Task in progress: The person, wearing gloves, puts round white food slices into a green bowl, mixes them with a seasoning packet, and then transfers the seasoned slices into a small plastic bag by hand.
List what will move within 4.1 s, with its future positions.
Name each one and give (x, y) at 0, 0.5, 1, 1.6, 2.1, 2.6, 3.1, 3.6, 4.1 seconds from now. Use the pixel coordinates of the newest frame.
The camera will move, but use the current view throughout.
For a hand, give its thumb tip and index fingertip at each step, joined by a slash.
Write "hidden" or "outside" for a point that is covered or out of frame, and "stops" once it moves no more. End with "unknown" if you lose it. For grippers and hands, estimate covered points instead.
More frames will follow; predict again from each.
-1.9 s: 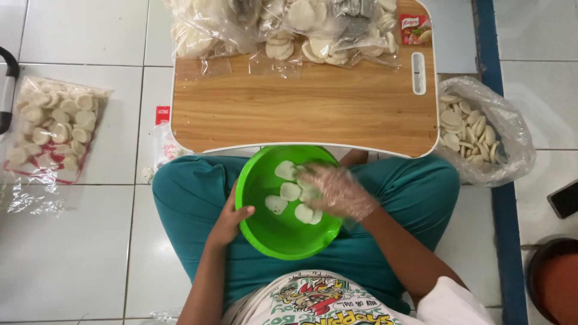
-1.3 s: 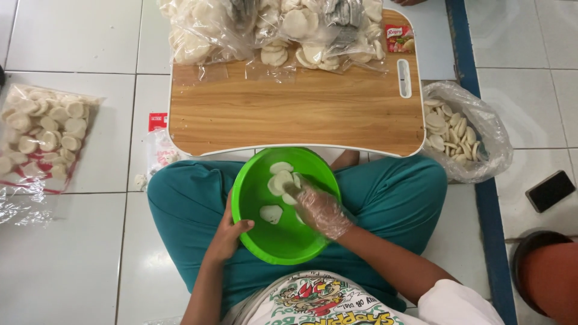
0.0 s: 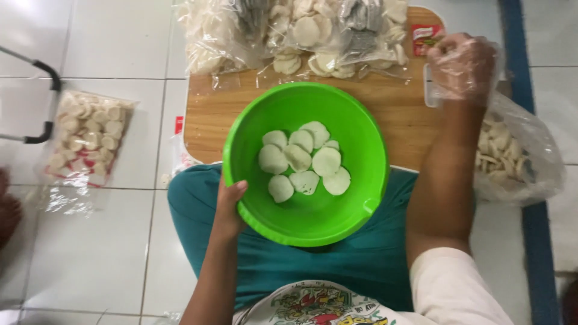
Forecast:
green plastic bowl: (306, 164) (324, 125) (331, 120) stops
red seasoning packet: (426, 40) (428, 38) (451, 25) (389, 69) (358, 101) (329, 132) (322, 142) (324, 136) (342, 155)
bunch of round white food slices: (304, 161) (320, 127) (327, 124) stops
left hand: (245, 182)/(247, 149) (266, 139)/(267, 121) (273, 132)/(258, 103) (296, 124)/(276, 93) (340, 151)/(329, 126) (324, 136)/(319, 132) (318, 152)/(315, 148) (318, 149)/(309, 146) (331, 160)/(323, 159)
right hand: (439, 48)/(438, 47) (419, 50)/(430, 47) (440, 35)/(468, 18) (401, 78)/(411, 65) (347, 121)/(345, 120) (333, 142)/(348, 145) (336, 146)/(340, 150) (332, 163)/(353, 162) (340, 172)/(365, 179)

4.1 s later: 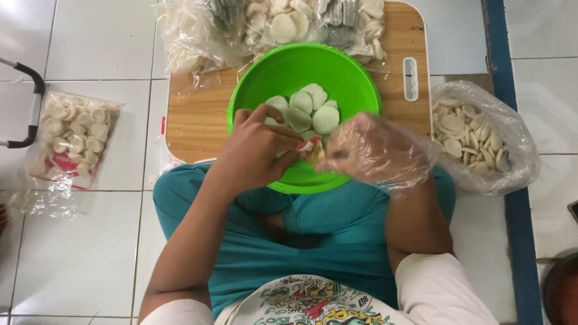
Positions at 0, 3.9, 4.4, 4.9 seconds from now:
red seasoning packet: (312, 150) hidden (363, 91) (359, 91)
left hand: (300, 155)/(293, 155) (160, 186)/(169, 191) (165, 159)/(180, 155) (169, 128)/(198, 132)

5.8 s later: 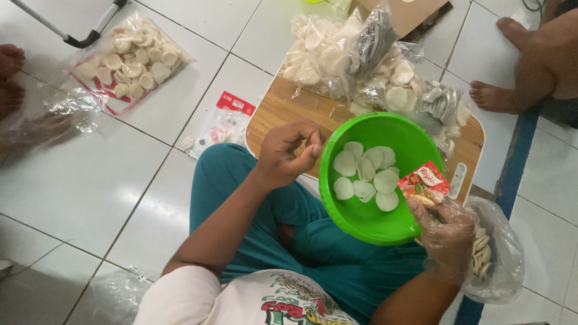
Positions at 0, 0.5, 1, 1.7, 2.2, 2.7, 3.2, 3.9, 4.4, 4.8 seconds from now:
red seasoning packet: (424, 185) (426, 184) (390, 193) (401, 197) (396, 200) (399, 192) (388, 190) (375, 189) (390, 185) (407, 203)
left hand: (319, 144)/(319, 148) (324, 149)/(313, 145) (383, 205)/(393, 168) (392, 193)/(388, 188) (386, 201)/(388, 190) (385, 199)/(377, 189) (378, 194)/(364, 188) (364, 186)/(364, 181) (372, 186)/(371, 183) (397, 210)/(393, 205)
right hand: (411, 204)/(417, 200) (413, 204)/(415, 198) (396, 205)/(410, 211) (388, 206)/(402, 210) (383, 209)/(395, 213) (391, 210)/(405, 221) (391, 207)/(403, 213) (371, 197)/(383, 208) (391, 197)/(402, 209) (416, 214)/(420, 219)

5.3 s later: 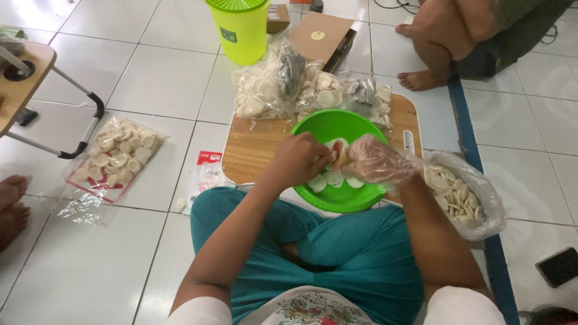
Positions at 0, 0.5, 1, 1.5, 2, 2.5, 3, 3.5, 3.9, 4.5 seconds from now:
red seasoning packet: (339, 154) (313, 150) (333, 148) (354, 153) (355, 149) (340, 157) (337, 160) (334, 148) (338, 150) (329, 150)
left hand: (328, 161)/(328, 161) (302, 150)/(302, 147) (318, 157)/(317, 155) (352, 172)/(342, 163) (358, 167)/(347, 166) (336, 166)/(333, 161) (330, 165)/(331, 164) (334, 165)/(333, 149) (333, 160)/(325, 161) (324, 154)/(311, 158)
right hand: (338, 186)/(352, 192) (321, 156)/(335, 161) (331, 158)/(342, 150) (362, 160)/(370, 161) (364, 159)/(370, 157) (347, 166)/(348, 163) (347, 169)/(346, 169) (343, 161)/(349, 160) (347, 163)/(352, 160) (334, 153)/(340, 154)

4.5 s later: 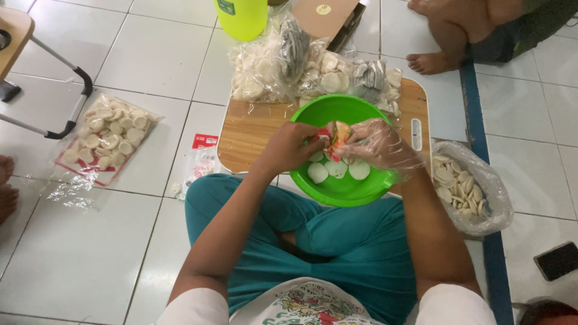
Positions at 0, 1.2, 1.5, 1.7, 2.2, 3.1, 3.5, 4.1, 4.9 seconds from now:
red seasoning packet: (333, 140) (349, 159) (334, 147) (326, 144) (339, 154) (339, 165) (328, 164) (346, 168) (341, 151)
left hand: (327, 144)/(312, 148) (337, 156)/(334, 156) (324, 151)/(322, 148) (318, 151)/(317, 148) (330, 159)/(328, 156) (333, 164)/(329, 162) (320, 163)/(317, 159) (341, 165)/(336, 161) (337, 154)/(334, 152)
right hand: (339, 144)/(345, 145) (346, 162)/(358, 168) (335, 161)/(350, 170) (324, 170)/(340, 172) (332, 179)/(341, 185) (368, 163)/(383, 169) (326, 172)/(336, 178) (359, 170)/(368, 178) (340, 175)/(368, 180)

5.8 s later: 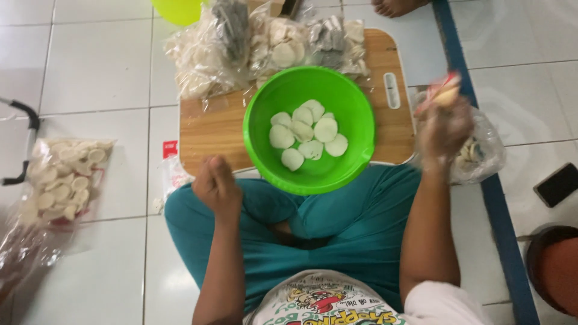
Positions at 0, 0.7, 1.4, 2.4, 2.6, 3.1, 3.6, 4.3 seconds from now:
green plastic bowl: (309, 130) (311, 131) (290, 208) (306, 202) (311, 200) (304, 198) (316, 161) (294, 223)
red seasoning packet: (440, 94) (396, 105) (354, 115) stops
bunch of round white food slices: (307, 134) (310, 134) (289, 220) (310, 204) (306, 201) (316, 215) (323, 163) (296, 230)
left hand: (215, 161)/(232, 178) (284, 172)/(257, 146) (255, 246)/(240, 191) (266, 236)/(255, 183) (273, 235)/(258, 184) (266, 235)/(251, 186) (274, 207)/(257, 155) (254, 244)/(251, 201)
right hand: (432, 105)/(433, 105) (383, 122)/(392, 117) (287, 204)/(282, 194) (323, 183)/(316, 174) (295, 199)/(292, 173) (318, 202)/(304, 180) (315, 188)/(312, 153) (289, 219)/(282, 202)

